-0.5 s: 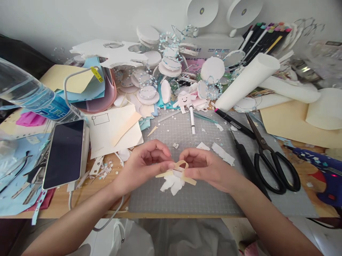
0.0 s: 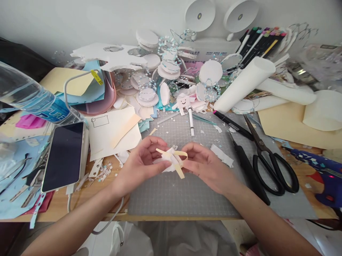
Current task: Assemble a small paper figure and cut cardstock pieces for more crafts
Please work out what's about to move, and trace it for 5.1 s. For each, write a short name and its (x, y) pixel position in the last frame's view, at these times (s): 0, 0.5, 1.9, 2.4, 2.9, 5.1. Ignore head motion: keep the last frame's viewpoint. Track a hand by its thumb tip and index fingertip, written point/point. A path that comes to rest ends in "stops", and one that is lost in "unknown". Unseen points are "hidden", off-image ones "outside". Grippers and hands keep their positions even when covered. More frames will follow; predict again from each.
white paper figure with yellow arms: (172, 160) (171, 162) (170, 170) (174, 174) (169, 190) (166, 198)
short yellow cardstock strip: (182, 154) (183, 158) (175, 154) stops
blue hot glue gun: (325, 168) (325, 168) (325, 168) (321, 178) (315, 196) hidden
left hand: (172, 163)/(166, 148) (173, 166)/(169, 151) (172, 169)/(177, 173) (177, 178)/(179, 181) (172, 194)/(168, 196) (166, 201)/(164, 204)

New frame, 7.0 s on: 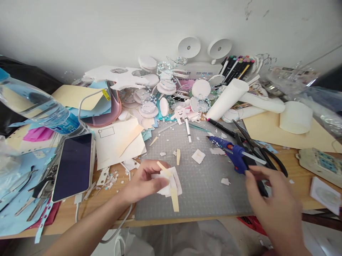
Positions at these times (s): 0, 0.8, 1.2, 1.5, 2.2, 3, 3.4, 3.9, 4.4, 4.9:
white paper figure with yellow arms: (170, 182) (169, 179) (174, 172) (176, 170) (175, 167) (176, 167) (177, 168) (175, 161) (171, 160) (173, 159)
short yellow cardstock strip: (178, 156) (178, 159) (187, 152) (190, 149) (188, 159) (186, 160) (184, 162) (188, 153) (184, 156) (183, 153)
left hand: (170, 181)/(169, 188) (171, 178)/(174, 183) (176, 172)/(170, 164) (178, 170)/(170, 164) (179, 171)/(174, 164) (179, 170)/(174, 164) (179, 173)/(176, 167) (176, 162)/(171, 159) (173, 158)/(170, 158) (175, 159)/(169, 156)
right hand: (246, 174)/(248, 169) (184, 157)/(175, 159) (192, 151)/(183, 152) (196, 151)/(190, 152) (189, 163)/(196, 162) (185, 163)/(193, 163) (184, 164)/(191, 164) (196, 151)/(195, 152) (189, 161)/(188, 161) (190, 156)/(187, 155)

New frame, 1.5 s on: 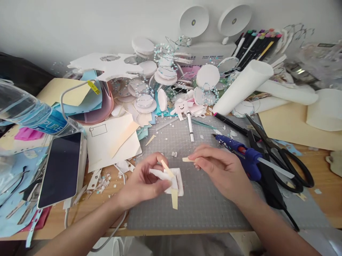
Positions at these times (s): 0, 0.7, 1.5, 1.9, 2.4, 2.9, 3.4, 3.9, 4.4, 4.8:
white paper figure with yellow arms: (171, 181) (171, 176) (172, 175) (173, 177) (170, 169) (165, 168) (168, 167) (168, 168) (169, 173) (166, 174)
short yellow cardstock strip: (188, 159) (185, 171) (183, 171) (181, 172) (186, 162) (180, 166) (179, 161) (179, 159) (185, 159) (183, 170)
left hand: (173, 183)/(165, 172) (175, 181)/(170, 172) (175, 179)/(170, 171) (176, 183)/(172, 175) (171, 171)/(166, 165) (167, 168)/(164, 165) (170, 168)/(164, 162) (174, 171)/(164, 164) (172, 173)/(167, 168) (168, 172)/(169, 165)
right hand: (196, 159)/(188, 159) (187, 173)/(196, 172) (183, 172)/(193, 172) (182, 172)/(191, 173) (197, 157)/(196, 158) (188, 170)/(186, 169) (190, 162)/(186, 162) (185, 166)/(185, 160) (187, 166)/(189, 161) (189, 175)/(180, 170)

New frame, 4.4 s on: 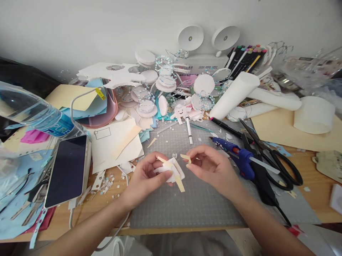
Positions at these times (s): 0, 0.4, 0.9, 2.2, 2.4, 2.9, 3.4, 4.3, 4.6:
white paper figure with yellow arms: (172, 171) (169, 172) (168, 172) (175, 173) (172, 170) (174, 173) (172, 176) stops
short yellow cardstock strip: (186, 158) (184, 167) (179, 166) (188, 166) (183, 160) (181, 163) (178, 163) stops
left hand: (174, 171)/(169, 167) (170, 170)/(171, 164) (170, 169)/(171, 164) (177, 176)/(173, 171) (174, 172)/(169, 166) (178, 177)/(172, 169) (176, 167)/(174, 170) stops
right hand: (187, 165)/(189, 161) (189, 173)/(182, 168) (194, 168)/(180, 166) (193, 168)/(190, 160) (194, 161)/(190, 156) (185, 168)/(184, 157) (185, 167)/(182, 161) (184, 166)/(185, 163) (183, 166)/(185, 163)

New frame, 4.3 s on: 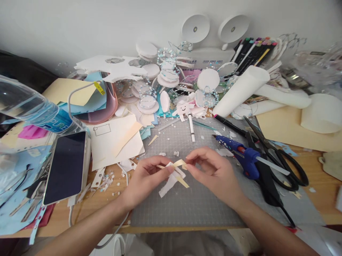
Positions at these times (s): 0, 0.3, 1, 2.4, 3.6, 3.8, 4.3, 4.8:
white paper figure with yellow arms: (172, 178) (173, 177) (174, 175) (176, 182) (173, 188) (173, 187) (175, 186) (169, 183)
short yellow cardstock strip: (180, 163) (180, 163) (179, 162) (185, 163) (186, 174) (186, 173) (187, 170) (185, 170)
blue hot glue gun: (245, 154) (245, 154) (245, 154) (286, 176) (253, 197) (253, 197) (271, 172) (238, 149)
left hand: (176, 166)/(178, 171) (176, 166)/(177, 169) (175, 163)/(175, 167) (174, 172)/(177, 166) (180, 176)/(183, 175) (180, 176)/(183, 175) (178, 174)/(180, 173) (174, 170)/(171, 176)
right hand: (187, 165)/(187, 162) (185, 165)/(187, 162) (184, 165)/(184, 162) (248, 178)/(262, 183) (241, 197)/(239, 193) (239, 196)/(240, 193) (245, 171)/(258, 171) (232, 160)/(241, 156)

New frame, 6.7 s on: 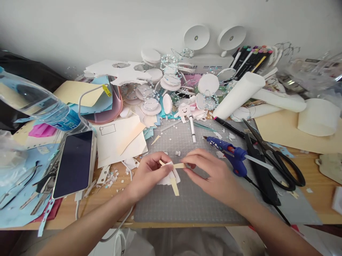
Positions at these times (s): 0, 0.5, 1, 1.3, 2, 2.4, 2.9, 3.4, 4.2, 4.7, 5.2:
white paper figure with yellow arms: (170, 176) (173, 180) (174, 179) (174, 180) (175, 177) (177, 179) (176, 178) (175, 175) (186, 190) (185, 196) (185, 196)
short yellow cardstock strip: (180, 166) (183, 170) (184, 170) (184, 171) (184, 168) (187, 167) (188, 169) (186, 166) (194, 175) (183, 179) (183, 179)
left hand: (176, 164)/(171, 169) (179, 167)/(174, 173) (180, 169)/(175, 174) (179, 167)/(175, 173) (178, 164)/(176, 170) (180, 165)/(180, 168) (181, 167)/(180, 167) (180, 165)/(178, 166) (137, 170)/(142, 177) (143, 172)/(141, 178) (144, 175)/(154, 168)
right hand: (188, 167)/(181, 167) (186, 175)/(184, 170) (188, 176)/(188, 171) (187, 176)/(186, 170) (188, 171)/(187, 166) (189, 169)/(192, 177) (190, 170)/(193, 179) (188, 168)/(191, 177) (196, 193)/(196, 192) (206, 172)/(200, 168) (215, 176)/(204, 169)

